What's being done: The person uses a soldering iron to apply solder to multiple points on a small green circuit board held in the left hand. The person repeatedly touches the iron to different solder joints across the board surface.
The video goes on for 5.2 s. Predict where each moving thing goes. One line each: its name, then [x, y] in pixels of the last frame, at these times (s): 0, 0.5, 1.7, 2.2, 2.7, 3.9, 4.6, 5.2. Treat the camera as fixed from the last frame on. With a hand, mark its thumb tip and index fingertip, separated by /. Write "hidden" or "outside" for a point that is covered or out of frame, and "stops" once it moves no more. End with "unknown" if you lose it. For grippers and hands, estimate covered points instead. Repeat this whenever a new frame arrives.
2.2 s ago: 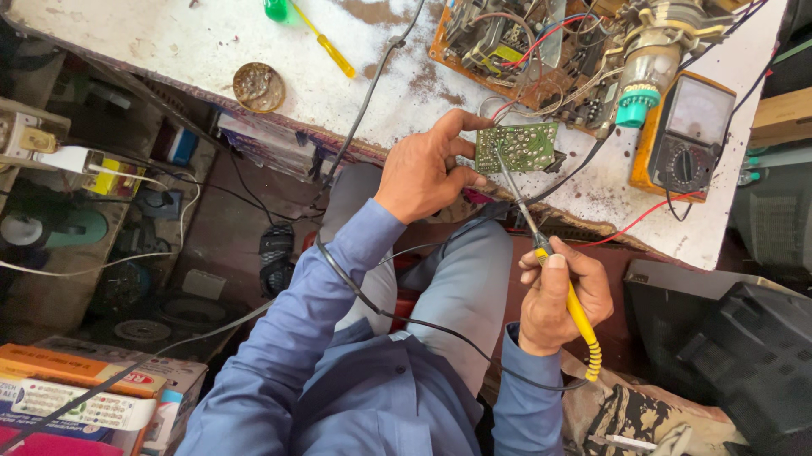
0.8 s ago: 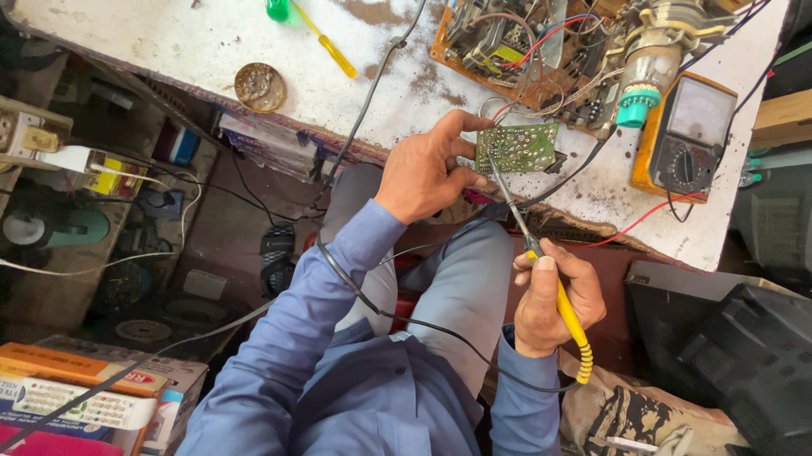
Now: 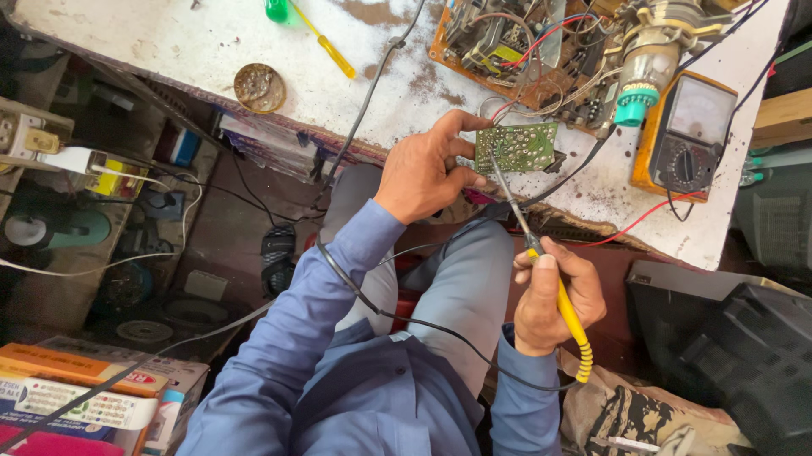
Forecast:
yellow-handled soldering iron: [538, 255] [579, 271] [571, 261] [579, 252] [552, 263] [521, 261] [527, 258] [520, 258]
right hand: [550, 259]/[547, 245] [594, 277]/[593, 263] [585, 266]/[582, 254] [604, 256]/[588, 246] [572, 267]/[563, 257] [524, 260]/[529, 246] [533, 260]/[535, 244] [523, 262]/[529, 246]

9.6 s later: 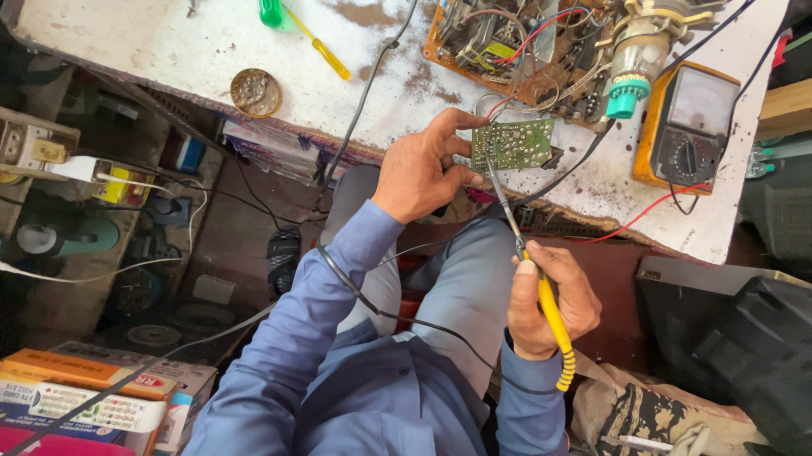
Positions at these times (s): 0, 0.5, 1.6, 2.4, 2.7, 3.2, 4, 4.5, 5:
yellow-handled soldering iron: [525, 255] [523, 256] [617, 279] [620, 278] [552, 269] [527, 260] [522, 257] [525, 256] [530, 257]
right hand: [531, 259]/[535, 245] [526, 259]/[531, 243] [633, 285]/[632, 271] [634, 284]/[635, 266] [560, 272]/[562, 254] [532, 263]/[535, 244] [523, 262]/[529, 244] [529, 258]/[531, 240] [535, 259]/[536, 241]

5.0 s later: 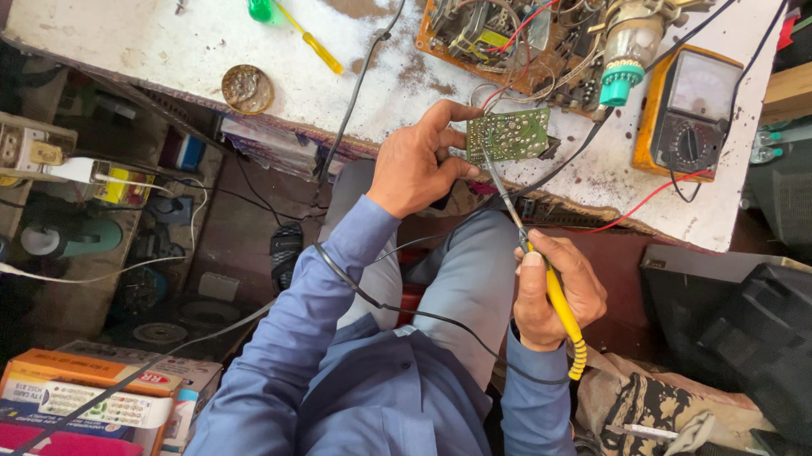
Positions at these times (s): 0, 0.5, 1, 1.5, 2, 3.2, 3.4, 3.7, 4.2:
yellow-handled soldering iron: [530, 248] [514, 250] [511, 250] [523, 251] [539, 251] [534, 248] stops
right hand: [536, 250]/[537, 232] [517, 254]/[520, 236] [512, 254]/[516, 235] [523, 255]/[527, 236] [544, 255]/[549, 237] [539, 252]/[542, 234] stops

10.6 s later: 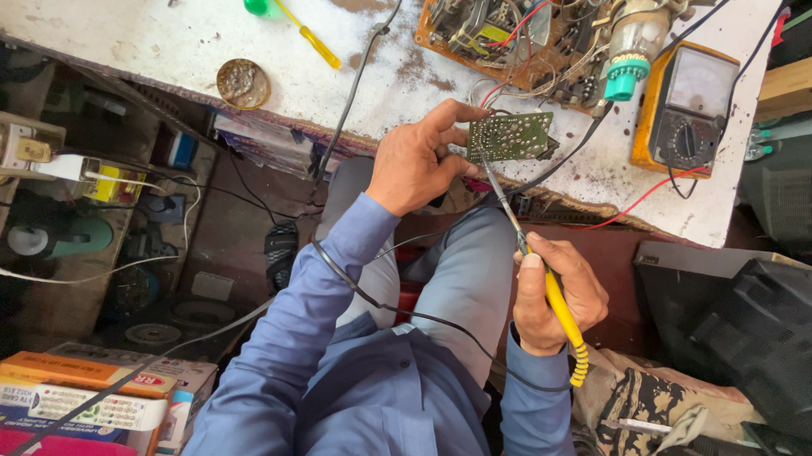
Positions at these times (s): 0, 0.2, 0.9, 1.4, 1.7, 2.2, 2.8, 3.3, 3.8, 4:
yellow-handled soldering iron: [528, 250] [530, 252] [525, 250] [526, 250] [525, 250] [525, 250] [550, 254] [543, 255] [559, 255] [581, 256]
right hand: [536, 252]/[537, 235] [538, 255]/[540, 238] [533, 252]/[533, 235] [534, 252]/[534, 235] [534, 252]/[534, 235] [533, 252]/[534, 235] [557, 262]/[561, 242] [550, 261]/[554, 241] [570, 262]/[571, 242] [596, 265]/[593, 245]

